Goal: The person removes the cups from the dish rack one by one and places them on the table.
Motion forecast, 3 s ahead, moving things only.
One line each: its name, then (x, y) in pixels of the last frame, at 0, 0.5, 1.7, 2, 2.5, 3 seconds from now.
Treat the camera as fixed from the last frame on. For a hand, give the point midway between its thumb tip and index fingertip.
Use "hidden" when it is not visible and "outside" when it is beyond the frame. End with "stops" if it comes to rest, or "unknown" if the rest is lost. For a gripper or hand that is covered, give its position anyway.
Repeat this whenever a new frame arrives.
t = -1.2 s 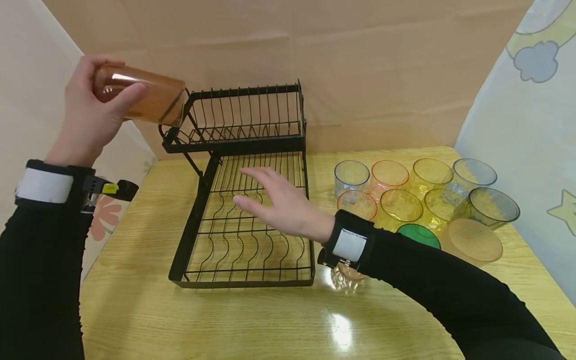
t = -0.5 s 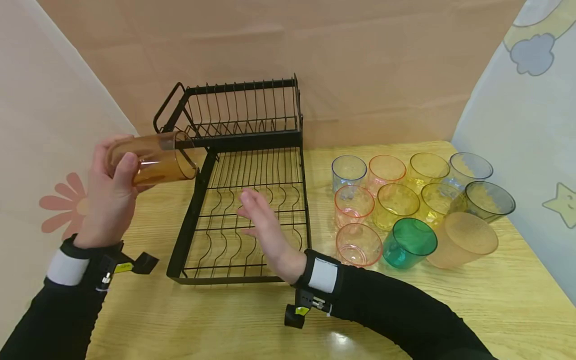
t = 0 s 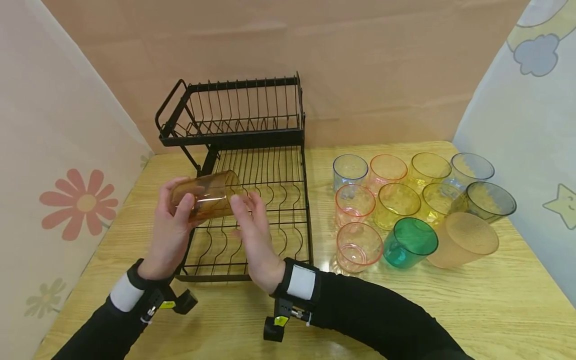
amber translucent tumbler: (208, 196) (227, 212) (320, 210) (392, 189) (467, 216) (524, 237)
left hand: (190, 186) (215, 204) (269, 244) (264, 247) (242, 231) (223, 211)
right hand: (245, 193) (254, 183) (334, 184) (409, 163) unknown

